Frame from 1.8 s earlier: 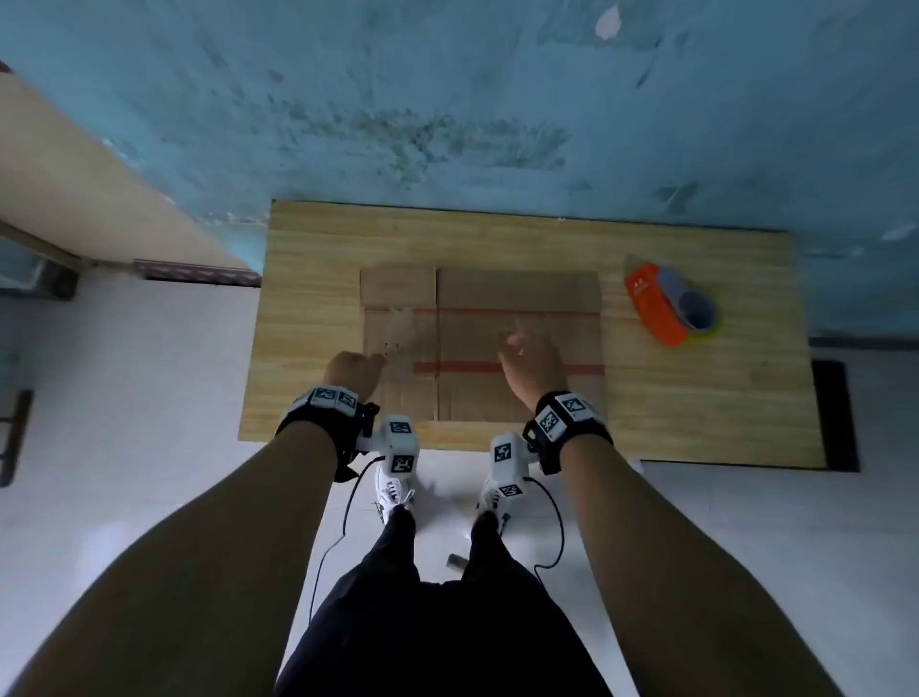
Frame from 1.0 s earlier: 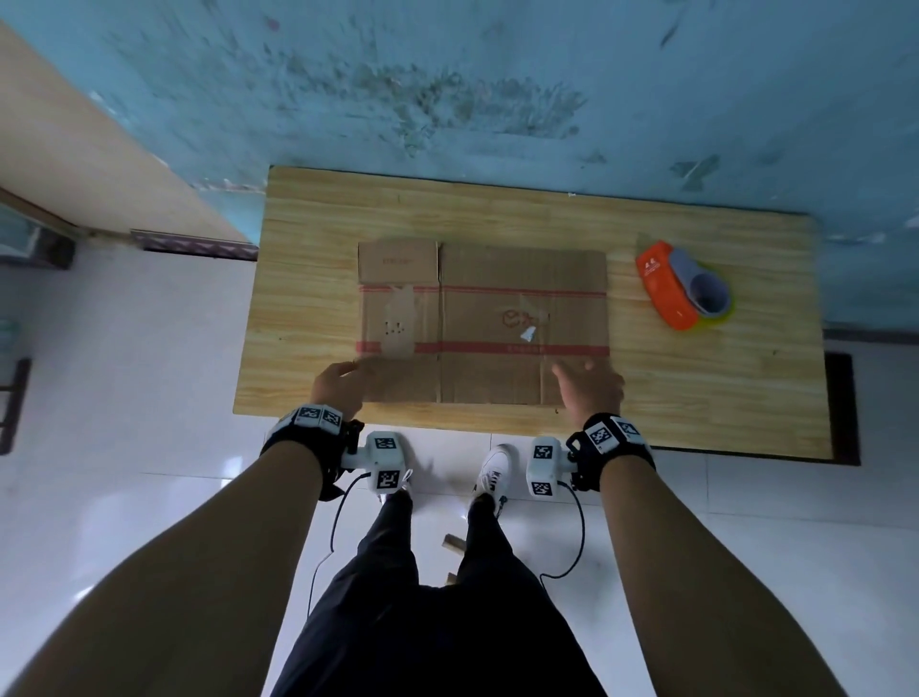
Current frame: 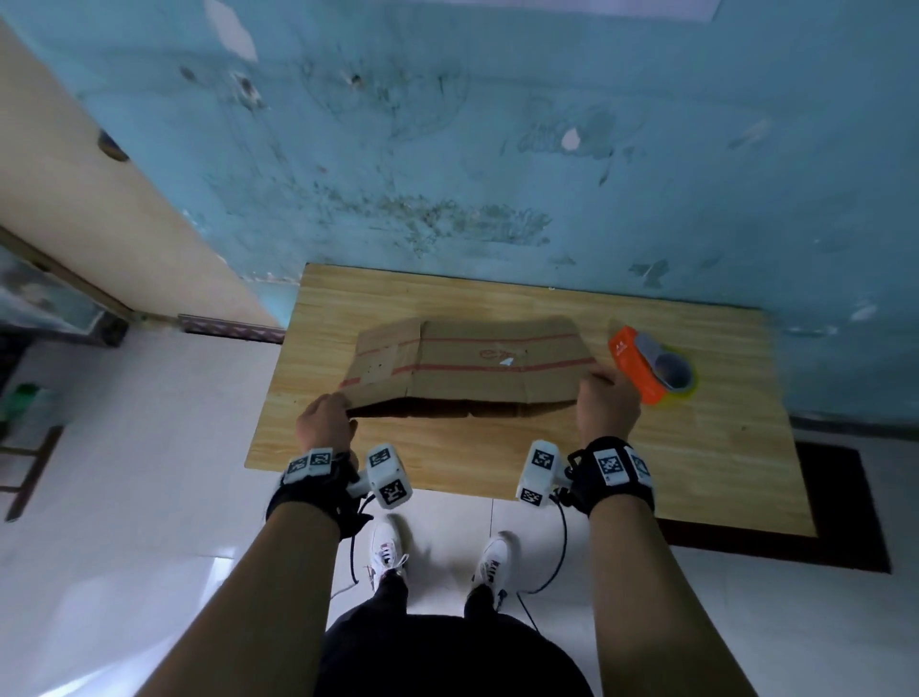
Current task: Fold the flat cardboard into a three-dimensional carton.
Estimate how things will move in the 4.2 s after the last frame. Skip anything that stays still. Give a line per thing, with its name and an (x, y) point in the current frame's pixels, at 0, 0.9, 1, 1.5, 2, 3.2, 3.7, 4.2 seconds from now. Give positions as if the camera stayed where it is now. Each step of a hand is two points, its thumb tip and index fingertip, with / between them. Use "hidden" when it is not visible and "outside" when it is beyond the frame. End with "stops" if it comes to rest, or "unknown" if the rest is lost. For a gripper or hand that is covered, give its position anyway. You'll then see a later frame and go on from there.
brown cardboard carton: (468, 365) (471, 318) (465, 308) (454, 285) (473, 296) (478, 299) (474, 300) (480, 291)
left hand: (345, 403)/(349, 399) (351, 314)/(348, 317) (351, 299)/(346, 306) (362, 279)/(351, 298) (382, 297)/(371, 306) (384, 315)/(397, 295) (382, 336)/(394, 296) (432, 306)/(408, 258)
right hand: (591, 383)/(580, 370) (598, 292)/(591, 303) (589, 282)/(584, 295) (544, 269)/(557, 276) (581, 307)/(576, 314) (590, 292)/(580, 294) (579, 280)/(574, 282) (565, 273)/(569, 270)

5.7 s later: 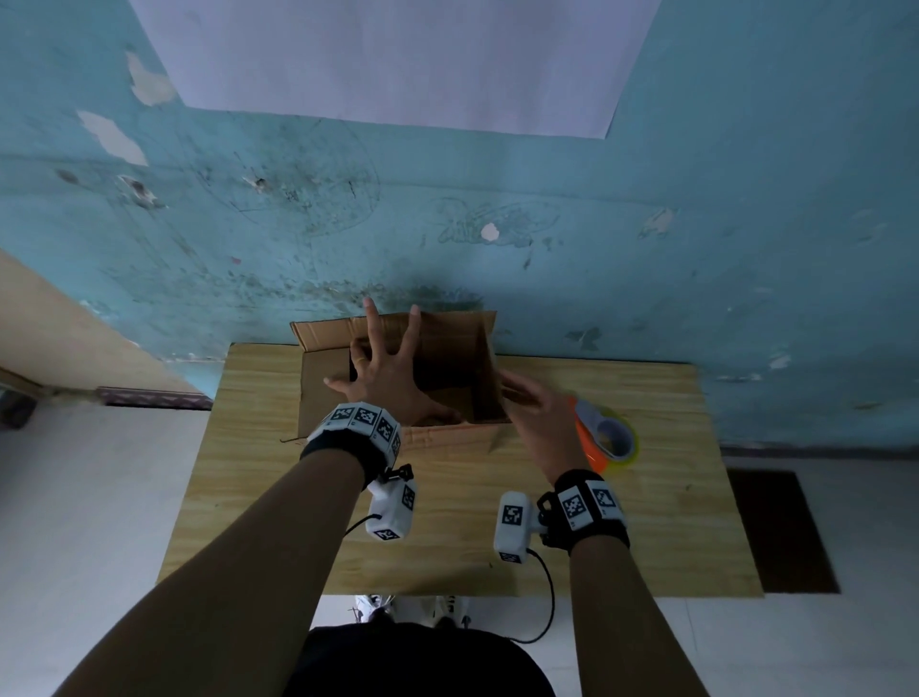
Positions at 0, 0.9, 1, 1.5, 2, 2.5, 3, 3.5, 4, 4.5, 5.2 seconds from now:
brown cardboard carton: (408, 381) (400, 394) (399, 394) (395, 398) (396, 398) (393, 399) (400, 409) (402, 404) (405, 399) (406, 422) (425, 448)
left hand: (466, 423)/(420, 308) (410, 409)/(358, 313) (395, 419)/(346, 316) (374, 402)/(306, 333) (366, 416)/(315, 371) (326, 396)/(313, 383) (333, 392)/(323, 370) (340, 401)/(325, 370) (350, 386)/(335, 353) (348, 412)/(332, 387) (373, 449)/(355, 419)
right hand: (499, 394)/(497, 372) (486, 368)/(504, 413) (483, 362)/(507, 407) (468, 383)/(484, 387) (469, 393)/(499, 369) (465, 390)/(471, 366) (475, 392)/(481, 372) (477, 403)/(488, 376) (480, 399)/(490, 375) (481, 425)/(492, 404) (499, 442)/(504, 421)

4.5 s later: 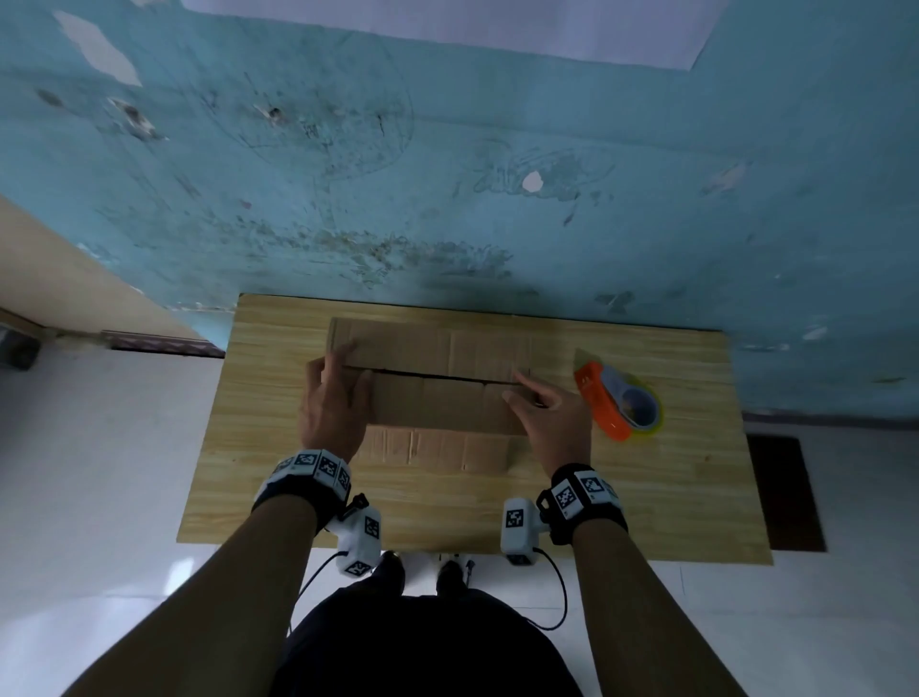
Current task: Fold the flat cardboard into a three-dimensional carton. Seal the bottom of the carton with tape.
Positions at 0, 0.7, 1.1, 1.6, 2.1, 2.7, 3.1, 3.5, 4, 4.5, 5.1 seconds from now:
brown cardboard carton: (431, 388) (453, 415) (463, 415) (466, 410) (462, 410) (438, 417) (410, 416) (364, 425) stops
orange tape dispenser: (617, 400) (617, 400) (617, 400) (613, 394) (608, 369) (476, 370) (406, 380) (389, 383) (384, 386) stops
left hand: (370, 375)/(352, 348) (395, 413)/(375, 381) (393, 413)/(371, 383) (392, 411)/(372, 382) (394, 412)/(372, 382) (393, 411)/(372, 383) (378, 414)/(378, 388) (320, 364)/(346, 375) (335, 378)/(344, 388) (340, 383)/(345, 392) (325, 386)/(332, 389)
right hand: (510, 393)/(520, 371) (525, 410)/(530, 388) (593, 410)/(608, 390) (603, 414)/(621, 410) (602, 377)/(607, 377) (484, 368)/(487, 358) (408, 380)/(423, 363) (390, 381)/(408, 366) (385, 385)/(403, 372) (386, 390)/(400, 377) (391, 390)/(401, 381)

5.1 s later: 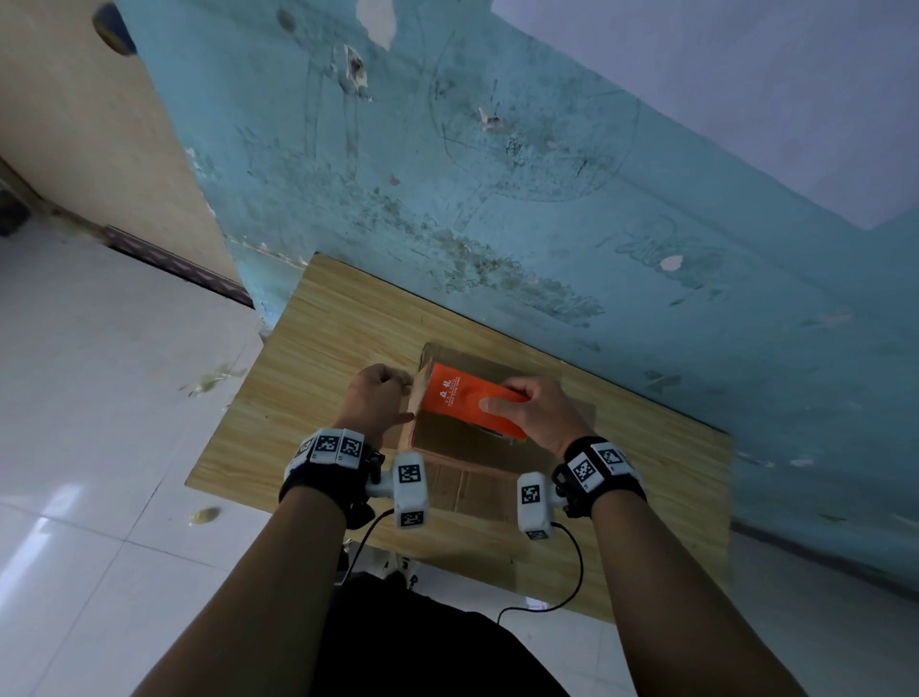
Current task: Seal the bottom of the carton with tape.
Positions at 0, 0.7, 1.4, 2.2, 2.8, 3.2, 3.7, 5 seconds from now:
brown cardboard carton: (484, 437) (484, 437) (484, 437) (514, 459) (523, 470) (523, 468) (529, 465) (539, 466)
orange tape dispenser: (475, 401) (494, 409) (496, 419) (498, 421) (501, 422) (506, 421) (527, 423) (530, 426)
left hand: (402, 376)/(408, 381) (419, 398)/(428, 397) (436, 411)/(434, 414) (439, 428)/(452, 389) (464, 461)/(462, 381) (459, 459)/(454, 382) (456, 456)/(459, 382) (448, 446)/(468, 431)
right hand: (479, 404)/(486, 397) (497, 405)/(508, 404) (496, 415)/(512, 413) (496, 416)/(514, 416) (502, 419)/(515, 422) (506, 417)/(518, 416) (529, 420)/(538, 418) (528, 421)/(540, 423)

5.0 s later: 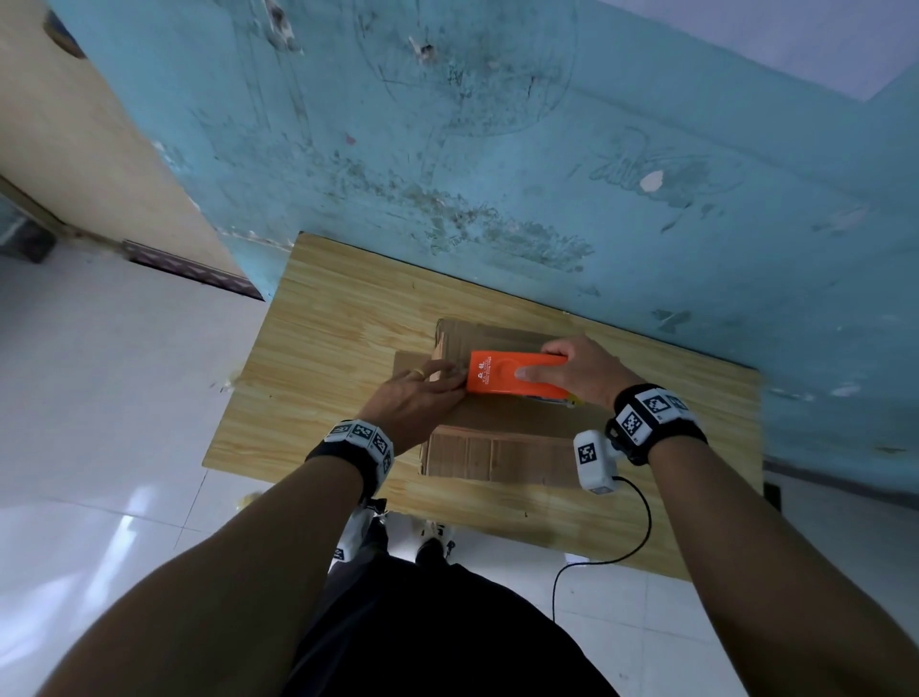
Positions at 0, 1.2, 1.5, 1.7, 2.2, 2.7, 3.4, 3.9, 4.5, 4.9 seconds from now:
brown cardboard carton: (510, 407) (517, 404) (519, 407) (522, 407) (527, 407) (480, 391) stops
orange tape dispenser: (520, 375) (575, 384) (577, 387) (579, 388) (577, 386) (526, 368) (528, 367) (534, 367) (549, 369) (572, 371)
left hand: (441, 405)/(462, 388) (450, 410)/(460, 389) (446, 422)/(476, 392) (461, 420)/(499, 386) (466, 421)/(516, 380) (433, 392)/(463, 369) (437, 388)/(471, 357) stops
right hand: (515, 370)/(531, 372) (573, 383)/(587, 383) (575, 386)/(589, 388) (577, 386)/(592, 389) (574, 382)/(588, 386) (527, 366)/(537, 367) (534, 365)/(543, 369) (539, 365)/(549, 368) (557, 366)/(567, 369) (576, 368)/(589, 374)

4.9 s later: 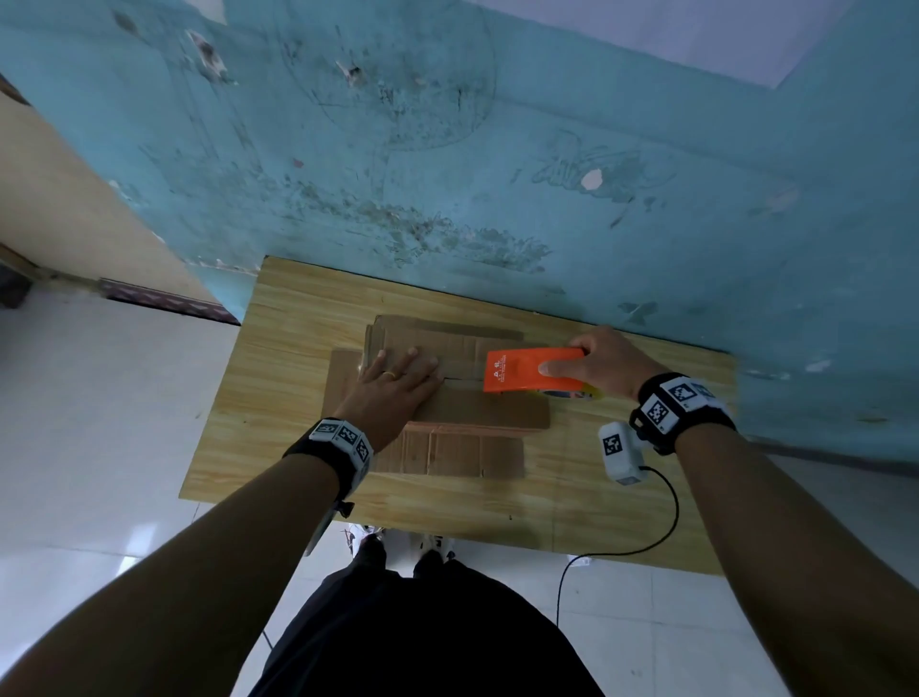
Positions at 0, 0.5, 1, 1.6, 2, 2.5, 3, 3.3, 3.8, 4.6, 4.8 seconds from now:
brown cardboard carton: (449, 394) (450, 394) (448, 392) (417, 387) stops
orange tape dispenser: (536, 371) (530, 371) (525, 371) (496, 370) (501, 369) (537, 380) (535, 378) (534, 378) (528, 378) (541, 385) (562, 383)
left hand: (406, 404)/(437, 371) (421, 411)/(444, 375) (452, 404)/(478, 365) (403, 398)/(448, 362) (409, 400)/(448, 362) (405, 407)/(448, 365) (411, 407)/(453, 370) (421, 414)/(456, 372) (460, 426)/(479, 376) (447, 421)/(482, 377) (443, 420)/(481, 377)
right hand: (539, 368)/(553, 372) (528, 368)/(555, 381) (522, 368)/(547, 379) (494, 363)/(515, 376) (504, 366)/(522, 378) (541, 375)/(557, 386) (533, 375)/(558, 389) (533, 374)/(554, 388) (526, 374)/(548, 388) (539, 383)/(563, 399) (559, 379)/(580, 393)

